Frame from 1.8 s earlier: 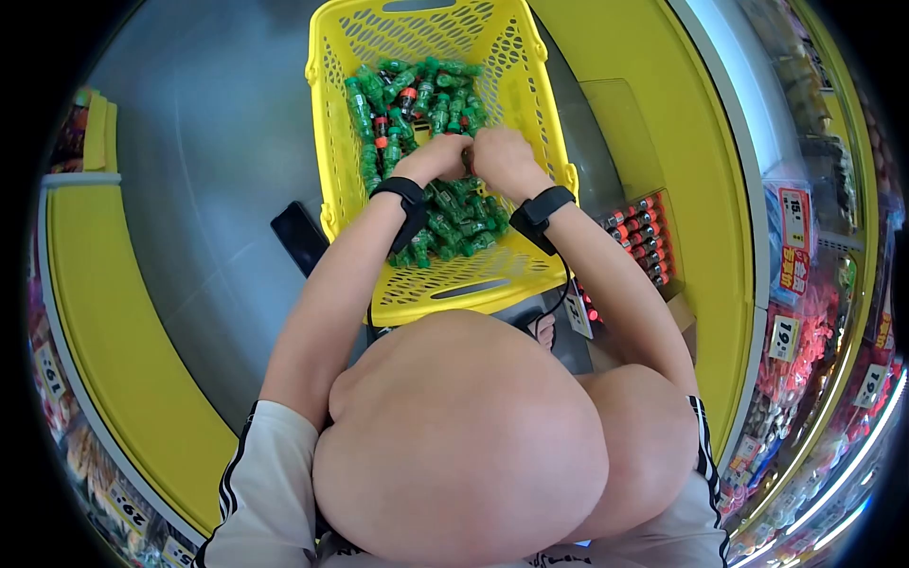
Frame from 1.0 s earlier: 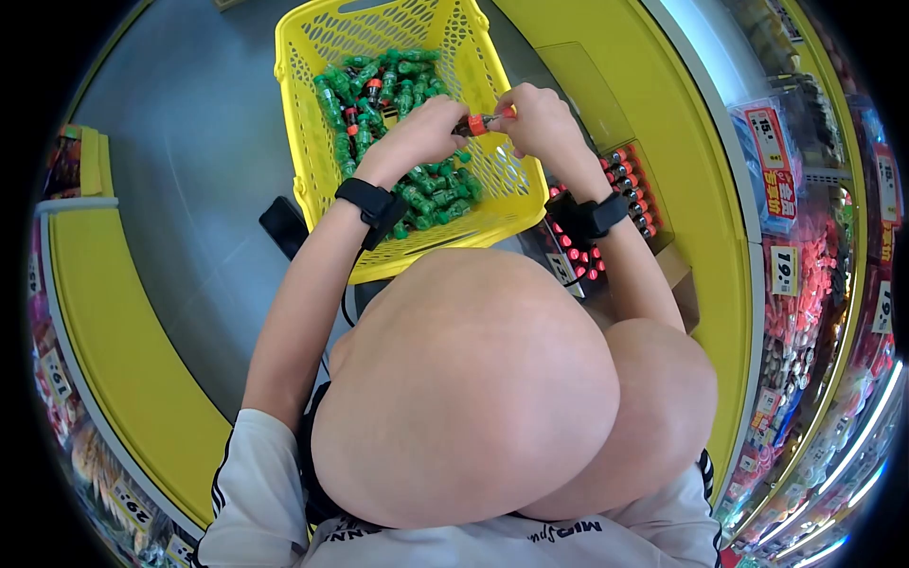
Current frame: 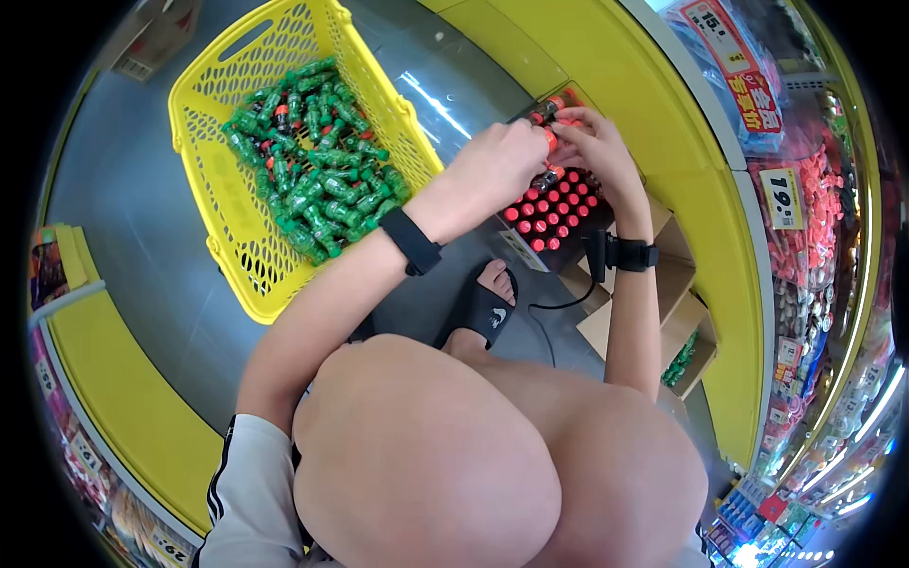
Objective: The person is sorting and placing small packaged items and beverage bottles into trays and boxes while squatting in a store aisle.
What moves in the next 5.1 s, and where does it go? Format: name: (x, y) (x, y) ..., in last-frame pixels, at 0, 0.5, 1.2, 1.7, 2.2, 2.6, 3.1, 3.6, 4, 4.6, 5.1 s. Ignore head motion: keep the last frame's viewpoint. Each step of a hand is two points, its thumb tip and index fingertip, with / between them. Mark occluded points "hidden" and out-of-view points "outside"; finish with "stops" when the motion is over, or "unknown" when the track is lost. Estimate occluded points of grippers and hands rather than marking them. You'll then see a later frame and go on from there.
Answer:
mini cola bottle with red cap: (548, 141) (577, 185) (581, 184) (587, 183) (588, 183) (589, 184) (610, 186) stops
left hand: (539, 169)/(530, 148) (541, 204)/(555, 185) (538, 206)/(554, 187) (539, 202)/(557, 179) (544, 199)/(557, 171) (544, 198)/(559, 166) (543, 199)/(563, 171) stops
right hand: (555, 126)/(557, 120) (574, 174)/(581, 173) (566, 177)/(580, 183) (568, 172)/(581, 177) (571, 174)/(582, 178) (577, 174)/(584, 176) (605, 192)/(617, 184) (599, 194)/(615, 175) stops

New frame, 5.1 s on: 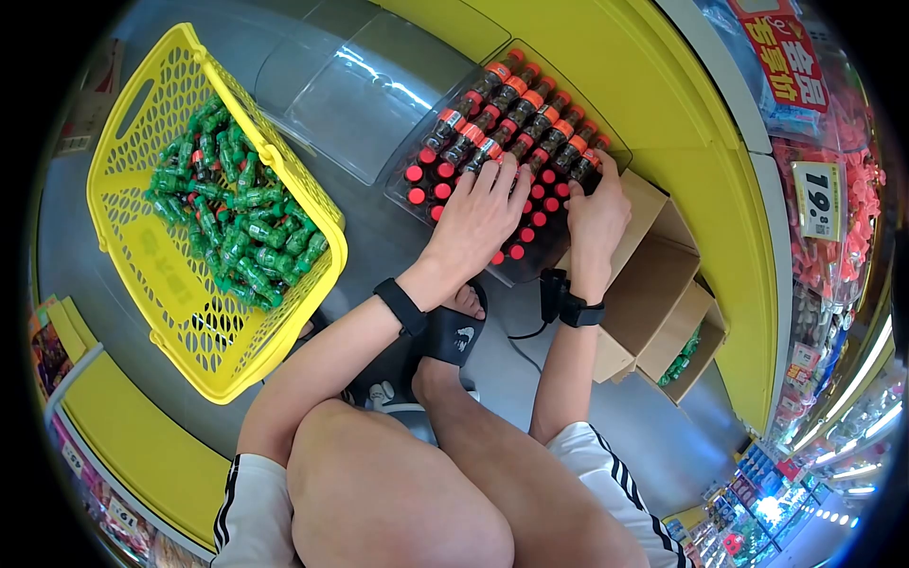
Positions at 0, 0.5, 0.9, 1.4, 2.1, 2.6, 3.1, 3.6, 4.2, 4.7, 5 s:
left hand: (497, 204)/(519, 161) (510, 207)/(516, 152) (435, 193)/(437, 177) (250, 196)/(239, 196) (191, 200)/(186, 192) (213, 200)/(209, 192) (211, 198)/(207, 195) (221, 215)/(220, 193) (224, 203)/(222, 189) (209, 197)/(217, 189) (207, 198)/(198, 178)
right hand: (575, 180)/(599, 153) (574, 179)/(602, 146) (507, 180)/(503, 147) (272, 201)/(263, 174) (197, 190)/(196, 178) (227, 180)/(223, 172) (198, 197)/(186, 196) (199, 201)/(195, 197) (220, 172)/(216, 165) (229, 164)/(230, 146) (226, 171)/(229, 151)

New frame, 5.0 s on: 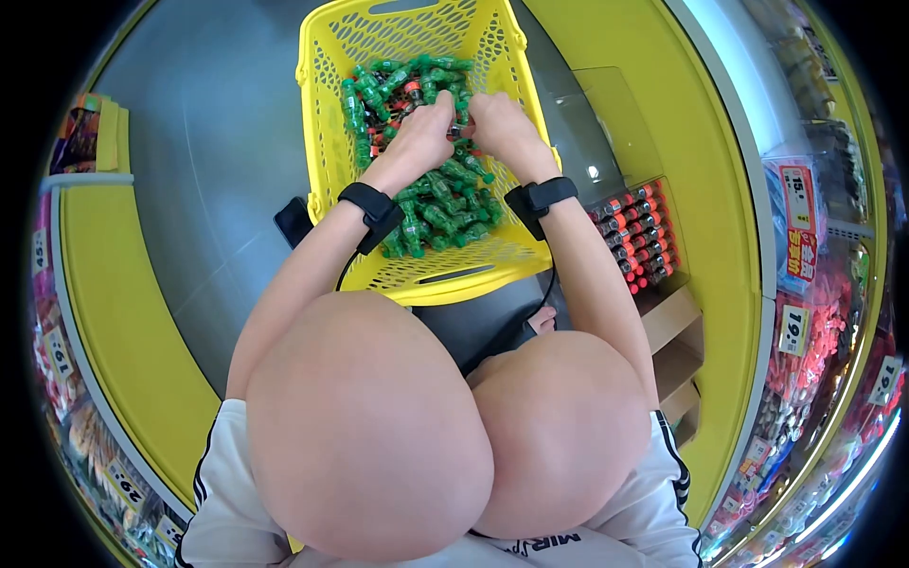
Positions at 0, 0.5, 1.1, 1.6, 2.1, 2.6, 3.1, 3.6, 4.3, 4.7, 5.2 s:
mini cola bottle with red cap: (462, 128) (493, 154) (582, 194) (640, 224) (641, 254) (635, 265) (628, 249) stops
left hand: (438, 135)/(445, 116) (479, 162)/(484, 139) (580, 210)/(577, 184) (629, 244)/(648, 223) (625, 277)/(651, 255) (613, 291)/(637, 273) (609, 284)/(634, 265) (609, 284)/(632, 264) (616, 278)/(637, 263) stops
right hand: (464, 130)/(475, 118) (512, 153)/(525, 153) (606, 196)/(603, 185) (651, 221)/(644, 212) (652, 256)/(662, 251) (646, 278)/(658, 274) (640, 271)/(650, 273) stops

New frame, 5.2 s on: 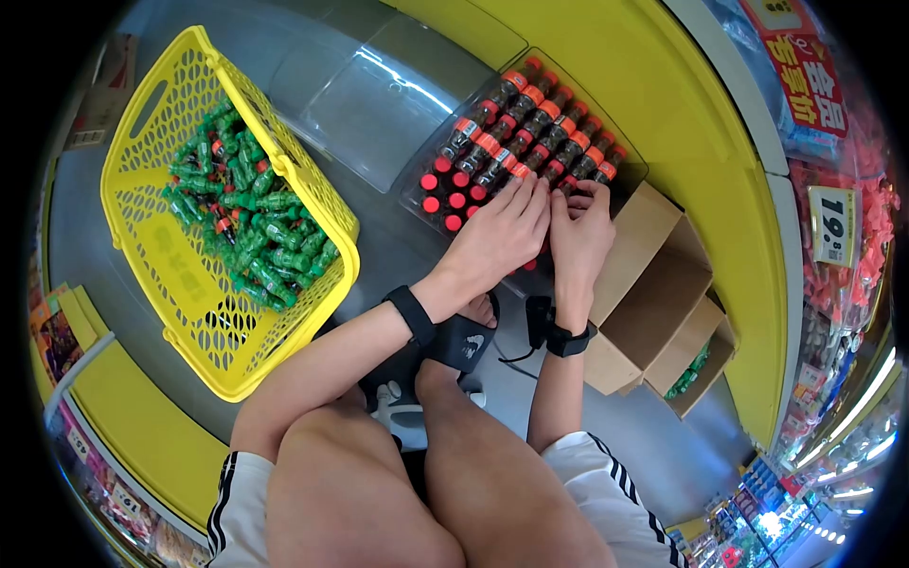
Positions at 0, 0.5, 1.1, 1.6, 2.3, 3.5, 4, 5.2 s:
left hand: (520, 223)/(542, 189) (515, 225)/(533, 186) (484, 229)/(498, 186) (371, 238)/(363, 212) (196, 205)/(194, 210) (261, 181)/(255, 168) (247, 174)/(237, 166) (240, 204)/(245, 191)
right hand: (559, 188)/(578, 186) (561, 195)/(579, 189) (549, 198)/(575, 192) (420, 215)/(431, 208) (202, 199)/(195, 190) (222, 170)/(230, 159) (213, 176)/(223, 165) (227, 185)/(230, 182)

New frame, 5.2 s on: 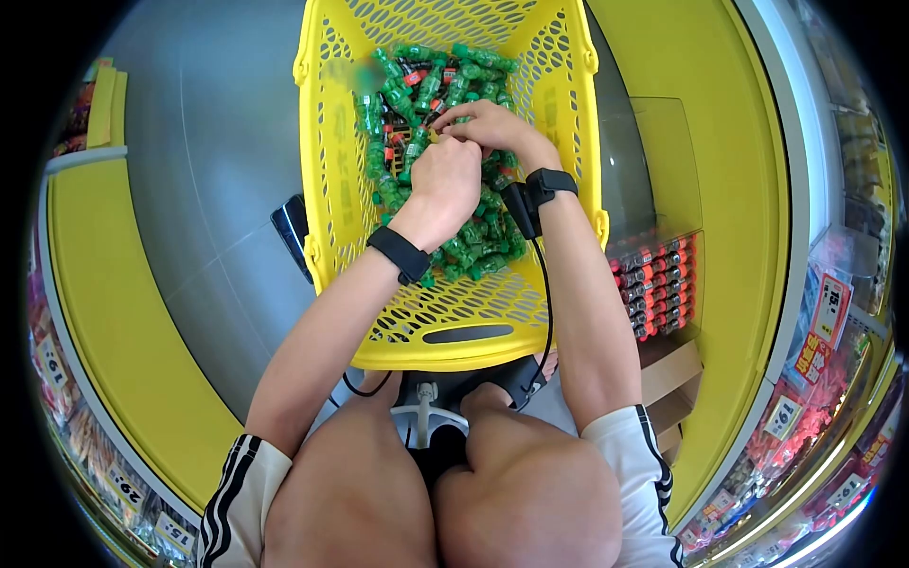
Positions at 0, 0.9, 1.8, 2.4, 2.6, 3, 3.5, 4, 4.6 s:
mini cola bottle with red cap: hidden hidden (654, 297) (673, 339) (671, 344) (667, 344) (658, 340) stops
mini cola bottle with red cap: hidden (508, 150) (682, 273) (697, 334) (695, 339) (687, 353) (672, 355) stops
left hand: (458, 166)/(467, 157) (538, 214)/(540, 199) (619, 319)/(645, 312) (627, 358)/(642, 348) (619, 362)/(642, 353) (629, 357)/(649, 353) (634, 356)/(645, 353) stops
right hand: (442, 130)/(435, 125) (513, 147)/(512, 139) (664, 259)/(669, 245) (678, 317)/(683, 307) (676, 326)/(680, 315) (670, 342)/(683, 329) (652, 341)/(666, 338) (655, 337)/(670, 339) (660, 337)/(674, 334)

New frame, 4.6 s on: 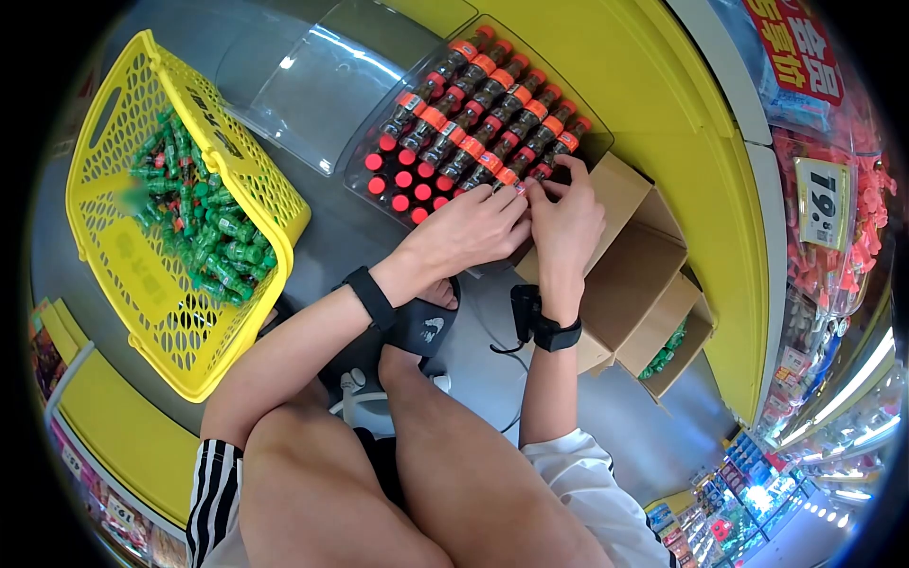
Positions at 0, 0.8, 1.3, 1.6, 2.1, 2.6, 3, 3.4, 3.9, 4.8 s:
mini cola bottle with red cap: (503, 182) (502, 181) (499, 185) (482, 182) (482, 182) hidden hidden hidden hidden hidden
mini cola bottle with red cap: (523, 190) (522, 191) (520, 193) (499, 193) (499, 193) hidden hidden hidden hidden hidden
left hand: (503, 220)/(509, 211) (502, 220)/(511, 211) (500, 226)/(507, 216) (484, 237)/(498, 223) (439, 248)/(453, 218) (235, 235)/(228, 215) (135, 210)/(132, 202) (178, 184)/(175, 175) (191, 179)/(189, 169) (191, 193)/(194, 182)
right hand: (534, 177)/(559, 161) (541, 172)/(559, 147) (548, 174)/(569, 152) (550, 180)/(566, 163) (474, 208)/(473, 186) (276, 223)/(266, 186) (159, 210)/(162, 177) (168, 164)/(168, 154) (187, 165)/(178, 163) (198, 167)/(202, 168)

